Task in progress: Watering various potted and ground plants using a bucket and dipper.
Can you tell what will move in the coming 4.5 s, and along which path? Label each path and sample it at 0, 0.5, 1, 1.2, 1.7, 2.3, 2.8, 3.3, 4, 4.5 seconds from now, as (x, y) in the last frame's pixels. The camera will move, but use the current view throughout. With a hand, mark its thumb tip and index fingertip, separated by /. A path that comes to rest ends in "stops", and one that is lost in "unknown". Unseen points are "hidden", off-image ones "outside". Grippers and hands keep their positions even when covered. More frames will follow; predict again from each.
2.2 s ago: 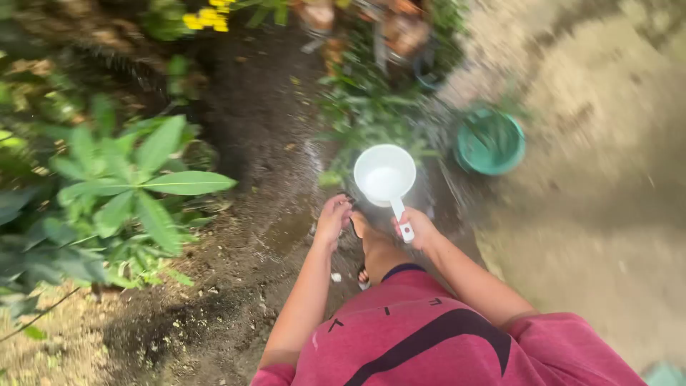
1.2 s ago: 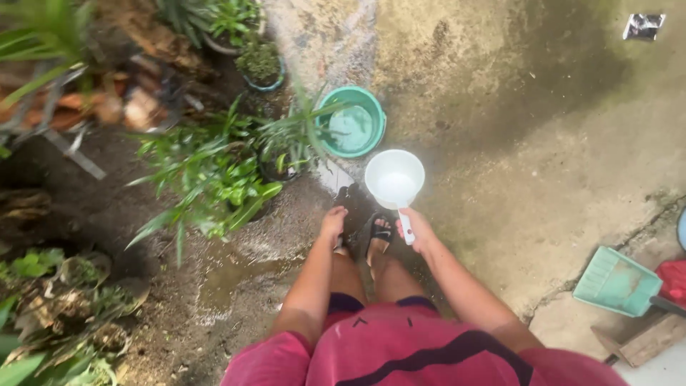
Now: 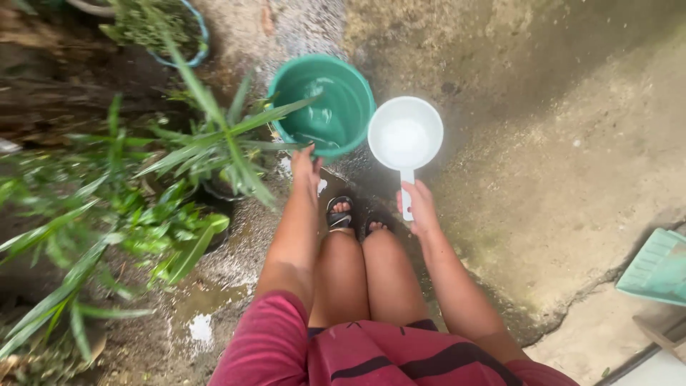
white plastic dipper: (405, 135) (312, 272) outside outside outside outside outside outside outside outside
green plastic bucket: (320, 107) (313, 289) outside outside outside outside outside outside outside outside
left hand: (312, 145)/(305, 142) (305, 300)/(304, 298) outside outside outside outside outside outside outside outside
right hand: (404, 182)/(403, 185) (378, 282)/(368, 271) outside outside outside outside outside outside outside outside

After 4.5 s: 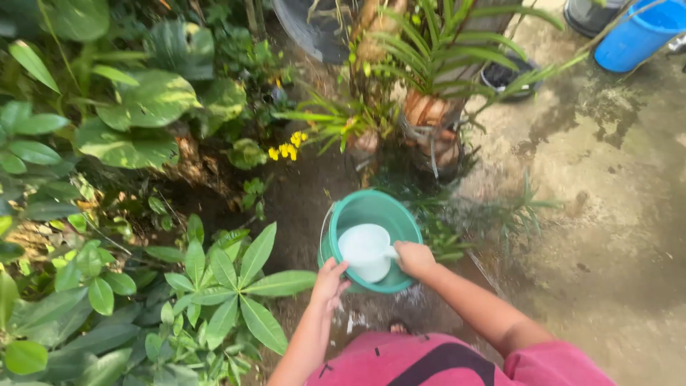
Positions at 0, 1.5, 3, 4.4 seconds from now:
white plastic dipper: (366, 251) (337, 179) (378, 73) (356, 243)
green plastic bucket: (371, 241) (341, 246) (339, 227) (318, 189)
left hand: (345, 263)/(347, 259) (318, 260)/(320, 254) (319, 245)/(318, 238) (322, 227)/(314, 230)
right hand: (399, 261)/(401, 253) (382, 159)/(379, 145) (426, 111)/(425, 86) (381, 248)/(385, 239)

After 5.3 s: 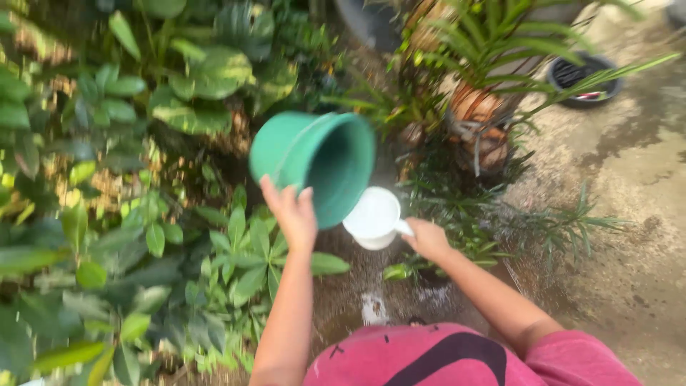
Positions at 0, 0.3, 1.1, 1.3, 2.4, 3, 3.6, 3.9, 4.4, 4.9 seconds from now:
white plastic dipper: (372, 218) (380, 214) outside outside outside outside (407, 74) (427, 186) (605, 296) outside
green plastic bucket: (314, 166) (278, 194) (358, 195) (360, 199) (362, 200) (364, 203) (379, 232) (412, 253) (583, 298) outside
left hand: (308, 190)/(297, 189) (264, 200)/(255, 200) (323, 203)/(325, 203) (326, 205)/(327, 204) (328, 206)/(332, 207) (332, 207)/(334, 206) (344, 232)/(345, 234) (376, 250)/(376, 250) (546, 290)/(540, 292) (685, 278)/(682, 279)
right hand: (404, 235)/(406, 225) (413, 231)/(417, 222) outside outside outside outside (460, 116)/(458, 112) (466, 222)/(456, 228) (635, 341)/(642, 336) outside

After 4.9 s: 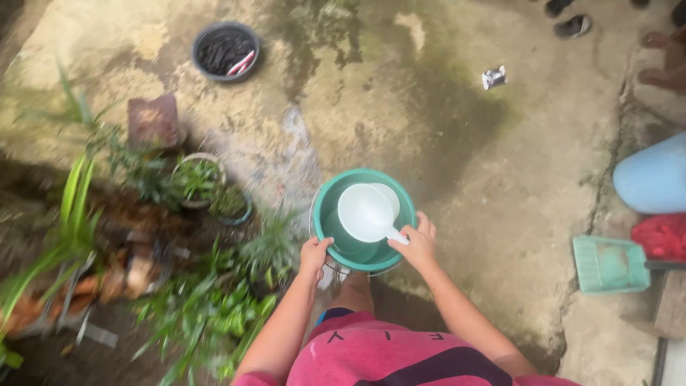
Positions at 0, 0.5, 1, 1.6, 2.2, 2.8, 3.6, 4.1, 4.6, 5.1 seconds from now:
white plastic dipper: (368, 212) (386, 80) outside outside outside outside outside outside outside outside
green plastic bucket: (363, 220) (380, 101) outside outside outside outside outside outside outside outside
left hand: (331, 237)/(331, 239) (343, 105)/(335, 112) (353, 0)/(351, 17) outside outside outside outside outside outside outside
right hand: (391, 241)/(403, 236) (405, 103)/(413, 108) outside outside outside outside outside outside outside outside

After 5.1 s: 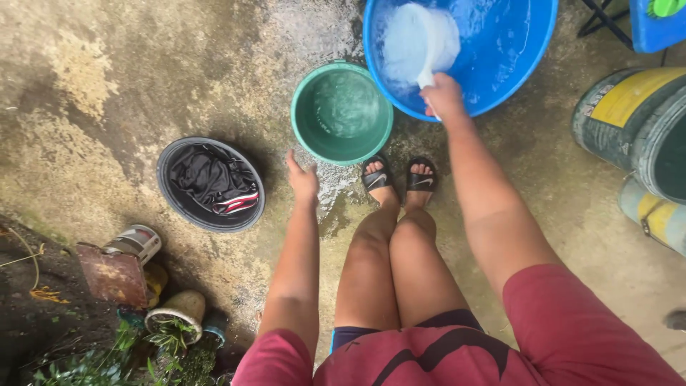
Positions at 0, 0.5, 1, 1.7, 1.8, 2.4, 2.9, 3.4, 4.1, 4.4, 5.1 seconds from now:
white plastic dipper: (421, 45) (414, 88) (377, 127) (453, 57) (447, 60) (423, 98) (387, 132) (483, 36) (437, 45) (426, 79) (409, 87)
left hand: (316, 166)/(289, 150) (344, 204)/(334, 191) (347, 188)/(335, 173) (345, 175)/(334, 163) (343, 173)/(332, 160) (353, 181)/(344, 167) (355, 187)/(344, 173) (351, 180)/(342, 167) (349, 170)/(340, 159) (350, 179)/(342, 166) (352, 192)/(342, 179)
right hand: (422, 91)/(426, 88) (434, 155)/(436, 145) (417, 187)/(416, 176) (440, 105)/(450, 97) (433, 104)/(440, 99) (443, 164)/(446, 154) (423, 197)/(424, 184) (469, 112)/(481, 93) (454, 105)/(453, 107) (446, 147)/(452, 137) (447, 151)/(450, 138)

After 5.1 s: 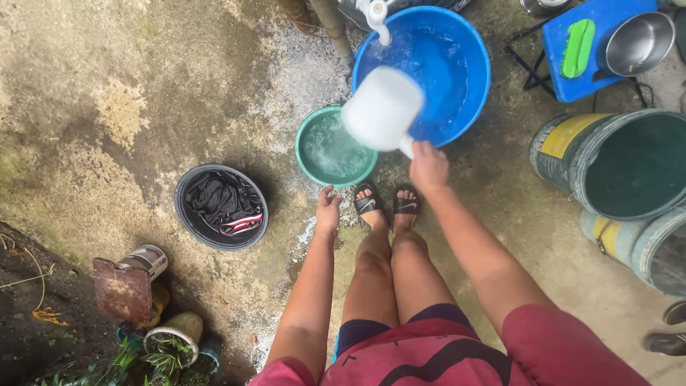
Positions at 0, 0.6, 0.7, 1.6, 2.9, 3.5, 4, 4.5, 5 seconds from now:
white plastic dipper: (383, 109) (413, 94) (403, 89) (375, 110) (394, 91) (391, 125) (356, 140) (322, 140) (350, 133)
left hand: (340, 196)/(332, 186) (339, 179)/(331, 171) (338, 178)/(331, 169) (343, 214)/(335, 203) (342, 197)/(336, 189) (347, 207)/(339, 199) (327, 195)/(319, 191) (303, 172)/(317, 167) (334, 155)/(331, 157)
right hand: (415, 160)/(416, 148) (414, 123)/(421, 116) (411, 116)/(414, 120) (408, 172)/(412, 158) (405, 125)/(407, 128) (403, 181)/(407, 171) (388, 181)/(383, 171) (357, 175)/(352, 166) (370, 184)/(369, 174)

